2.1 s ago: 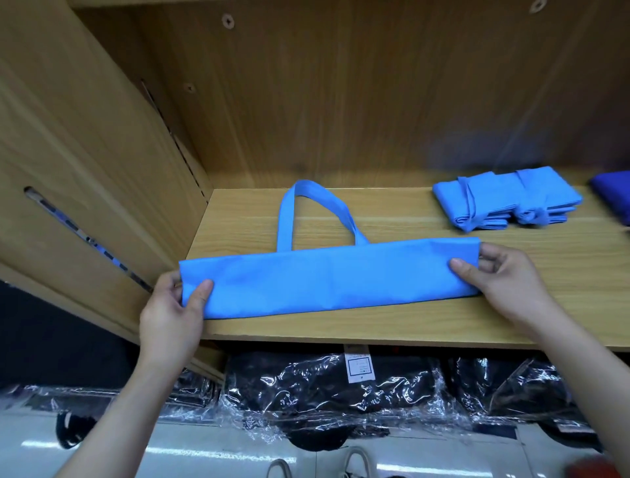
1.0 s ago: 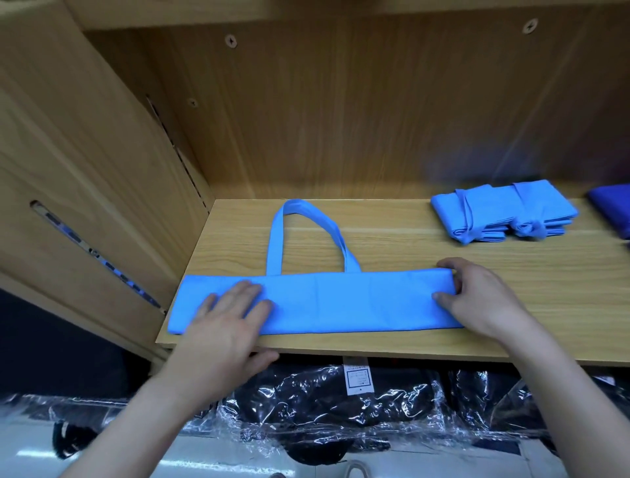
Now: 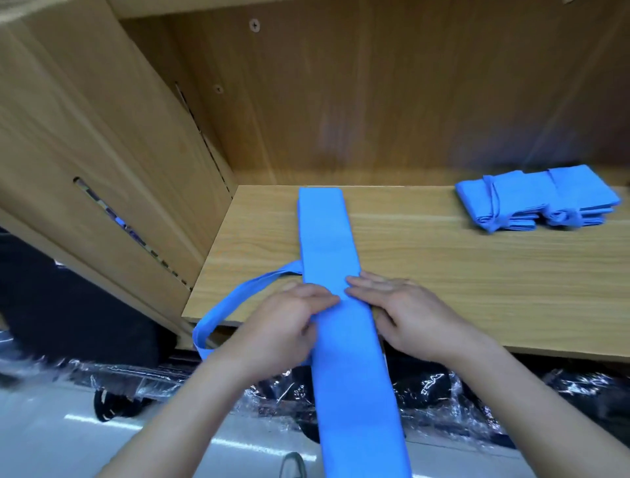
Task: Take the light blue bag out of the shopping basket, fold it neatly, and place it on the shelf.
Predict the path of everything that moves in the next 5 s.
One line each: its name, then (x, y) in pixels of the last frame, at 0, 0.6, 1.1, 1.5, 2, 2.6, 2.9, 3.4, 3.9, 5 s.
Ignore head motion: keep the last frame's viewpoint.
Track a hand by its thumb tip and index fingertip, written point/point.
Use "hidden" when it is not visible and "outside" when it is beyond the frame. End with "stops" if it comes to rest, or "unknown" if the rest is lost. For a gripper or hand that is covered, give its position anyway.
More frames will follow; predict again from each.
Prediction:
light blue tote bag: (343, 320) (326, 288) (329, 259) (326, 260) (323, 273) (332, 303) (323, 267) (324, 262) (330, 270) (362, 254)
left hand: (312, 321)/(338, 305) (305, 309)/(315, 302) (318, 284)/(302, 277) (325, 286)/(311, 242) (354, 312)/(328, 268) (301, 337)/(331, 292) (312, 287)/(305, 277) (307, 257)/(289, 245) (332, 276)/(312, 251) (331, 258)/(358, 252)
right hand: (378, 307)/(346, 286) (345, 319)/(337, 303) (350, 279)/(354, 259) (346, 279)/(351, 261) (337, 274)/(339, 248) (313, 265)/(319, 231) (321, 267)/(325, 236) (347, 218)/(333, 227) (319, 250)/(328, 219) (380, 217)/(357, 233)

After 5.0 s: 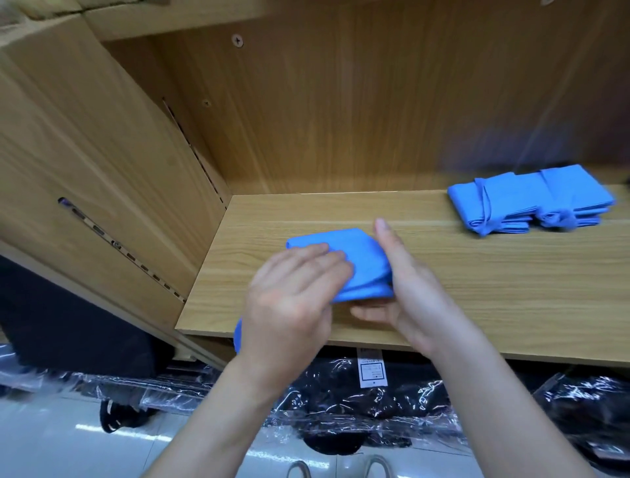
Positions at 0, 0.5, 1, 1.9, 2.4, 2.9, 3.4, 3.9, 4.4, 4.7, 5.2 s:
light blue tote bag: (346, 264) (359, 280) (360, 277) (404, 267) (402, 271) (389, 282) (370, 272) (387, 253) (385, 253) (390, 257) (392, 259)
left hand: (314, 269)/(342, 263) (348, 278)/(341, 248) (365, 282)/(348, 268) (317, 309)/(300, 312) (275, 287)/(266, 259) (359, 302)/(384, 266) (346, 293)/(349, 247) (293, 286)/(305, 285) (334, 269)/(342, 272) (346, 254)/(353, 260) (336, 269)/(359, 265)
right hand: (363, 226)/(343, 242) (355, 282)/(353, 231) (366, 248)/(382, 223) (399, 245)/(397, 242) (394, 242)/(408, 244) (375, 252)/(375, 239) (384, 292)/(366, 260) (391, 255)/(392, 246) (384, 256)/(396, 247) (387, 257)/(398, 249) (385, 258)/(393, 252)

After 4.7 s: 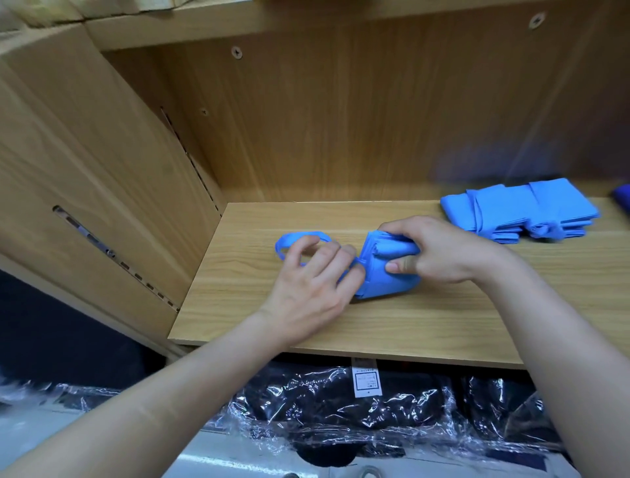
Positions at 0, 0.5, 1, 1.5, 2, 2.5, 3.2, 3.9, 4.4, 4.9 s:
light blue tote bag: (386, 266) (388, 269) (376, 263) (384, 268) (393, 274) (394, 275) (377, 298) (371, 274) (359, 295) (345, 290)
left hand: (343, 264)/(349, 270) (333, 278)/(355, 274) (325, 279)/(330, 292) (348, 297)/(347, 289) (303, 285)/(349, 276) (337, 273)/(347, 240) (362, 304)/(369, 286) (339, 292)/(346, 254) (338, 265)/(334, 275) (353, 298)/(334, 284)
right hand: (382, 266)/(394, 259) (381, 268)/(389, 261) (374, 270)/(361, 246) (380, 269)/(369, 251) (388, 273)/(379, 259) (388, 279)/(376, 256) (372, 286)/(360, 275) (370, 275)/(359, 252) (369, 285)/(353, 269) (355, 283)/(346, 270)

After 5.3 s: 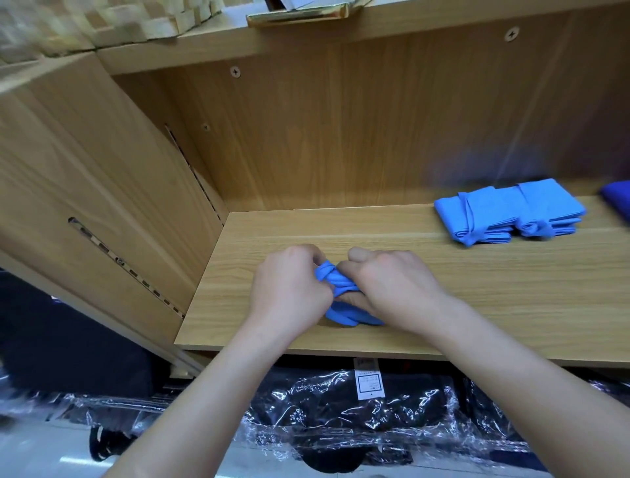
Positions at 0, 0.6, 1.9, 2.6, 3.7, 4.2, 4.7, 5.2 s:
light blue tote bag: (342, 293) (336, 281) (327, 281) (347, 293) (352, 261) (356, 267) (376, 245) (376, 249)
left hand: (327, 279)/(328, 262) (336, 274)/(345, 203) (310, 280)/(333, 236) (325, 264)/(332, 260) (354, 286)/(341, 256) (318, 237)/(307, 241) (318, 264)/(319, 226) (330, 239)/(316, 253)
right hand: (331, 290)/(344, 273) (361, 294)/(342, 296) (345, 291)/(342, 283) (355, 291)/(340, 278) (362, 234)/(362, 220) (364, 245)/(369, 229) (383, 229)/(396, 224) (388, 235)/(402, 227)

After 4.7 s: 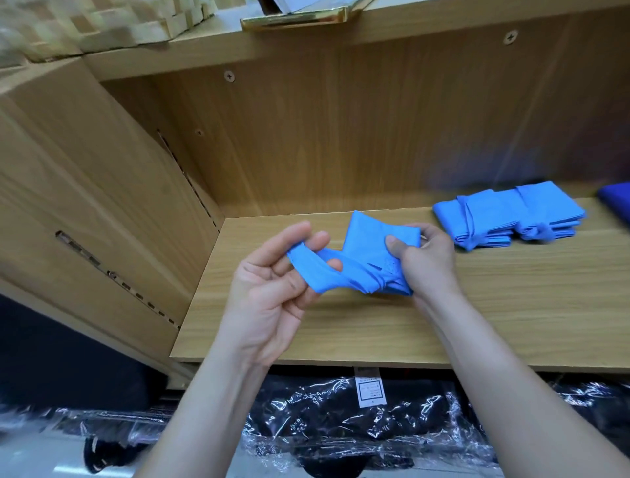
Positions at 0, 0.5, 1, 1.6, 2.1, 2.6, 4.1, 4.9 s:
light blue tote bag: (377, 254) (377, 258) (348, 272) (344, 302) (332, 306) (309, 317) (351, 304) (391, 294)
left hand: (319, 279)/(319, 239) (330, 250)/(316, 264) (321, 289)/(323, 264) (343, 307)/(334, 291) (313, 316)/(323, 294) (309, 300)/(307, 308) (362, 322)/(345, 272) (379, 285)/(368, 264)
right hand: (383, 235)/(395, 230) (388, 242)/(402, 234) (361, 279)/(363, 241) (333, 300)/(327, 290) (318, 306)/(320, 281) (314, 307)/(321, 305) (345, 279)/(344, 249) (404, 289)/(413, 250)

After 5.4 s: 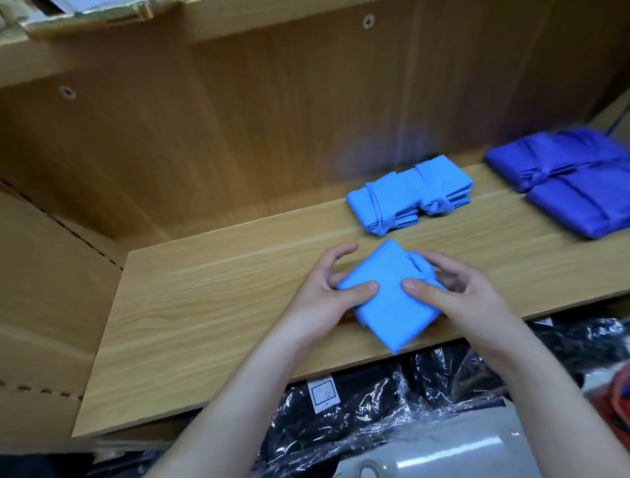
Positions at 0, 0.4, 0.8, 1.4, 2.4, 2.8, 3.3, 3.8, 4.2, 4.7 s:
light blue tote bag: (392, 294) (456, 238) (475, 227) (473, 226) hidden hidden hidden hidden hidden hidden
left hand: (378, 289)/(365, 253) (420, 255)/(407, 227) (371, 229)/(383, 203) (391, 268)/(402, 266) outside outside outside outside outside outside
right hand: (402, 284)/(401, 253) (472, 246)/(483, 218) (489, 228)/(488, 219) (538, 230)/(539, 217) outside outside outside outside outside outside

